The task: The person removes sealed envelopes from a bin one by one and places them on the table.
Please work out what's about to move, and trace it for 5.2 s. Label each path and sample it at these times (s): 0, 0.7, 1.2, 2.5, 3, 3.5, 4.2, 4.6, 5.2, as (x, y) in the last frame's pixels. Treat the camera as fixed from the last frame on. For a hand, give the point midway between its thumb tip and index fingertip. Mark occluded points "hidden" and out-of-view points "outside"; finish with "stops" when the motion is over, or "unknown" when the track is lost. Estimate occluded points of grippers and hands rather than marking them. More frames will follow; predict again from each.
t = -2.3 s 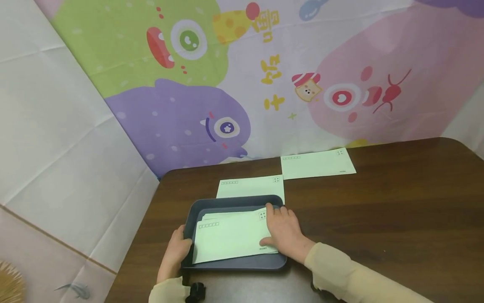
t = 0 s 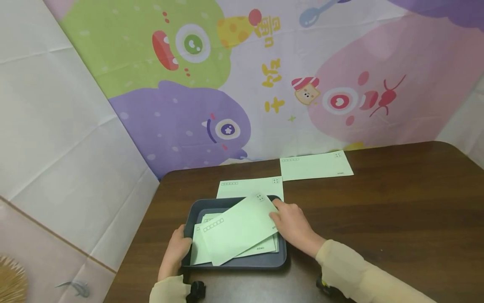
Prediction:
light green envelope: (241, 229) (246, 212) (259, 199) (313, 182) (326, 180) (325, 184) (324, 189) (323, 191) (322, 193)
right hand: (268, 210) (274, 197) (290, 185) (342, 176) (353, 176) unknown

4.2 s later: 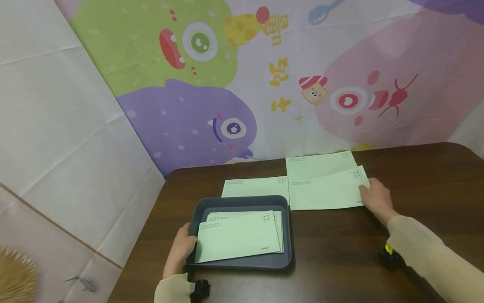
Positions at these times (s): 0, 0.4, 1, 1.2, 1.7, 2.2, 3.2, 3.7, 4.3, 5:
right hand: (357, 182) (356, 184) (354, 185) (354, 186) (354, 187) (355, 186) (356, 186) (337, 184) (296, 196) (272, 219)

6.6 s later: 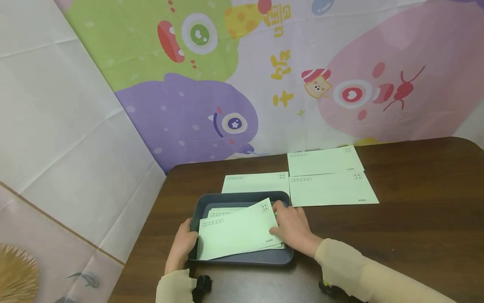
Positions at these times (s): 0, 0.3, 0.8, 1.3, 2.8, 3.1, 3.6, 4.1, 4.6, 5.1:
light green envelope: (239, 231) (240, 230) (242, 229) (250, 226) (288, 212) (303, 211) (320, 211) (341, 206) (346, 215) (344, 223)
right hand: (269, 217) (270, 217) (272, 217) (283, 216) (319, 201) (333, 201) (351, 201) (374, 200) (381, 205) (377, 213)

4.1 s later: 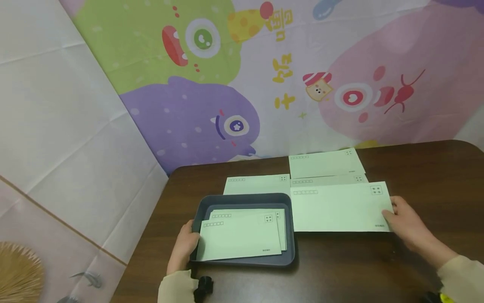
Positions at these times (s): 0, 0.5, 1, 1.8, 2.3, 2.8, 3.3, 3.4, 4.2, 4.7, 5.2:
light green envelope: (343, 208) (347, 217) (346, 225) stops
right hand: (375, 202) (383, 207) (378, 215) (380, 221) (378, 221) (379, 223) (364, 218) (355, 219) (292, 222) (273, 225) (267, 229)

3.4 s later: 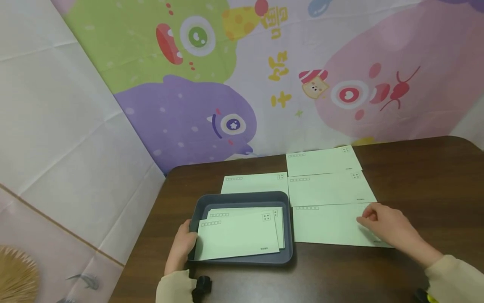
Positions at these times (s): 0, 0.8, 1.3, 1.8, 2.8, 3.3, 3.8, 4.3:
right hand: (352, 216) (290, 220) (271, 223) (264, 227) (264, 223) (264, 219) (265, 217) (268, 223)

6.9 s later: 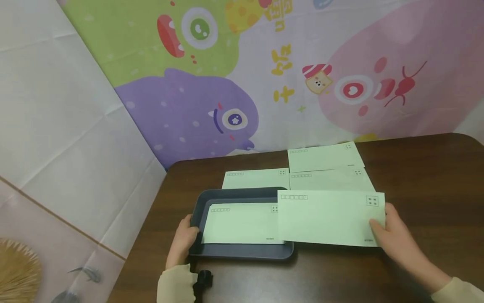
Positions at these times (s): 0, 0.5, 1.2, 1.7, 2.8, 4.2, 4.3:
light green envelope: (331, 218) (352, 229) (356, 253) (357, 262) (352, 267) stops
right hand: (363, 208) (387, 219) (390, 237) (391, 248) (382, 257) unknown

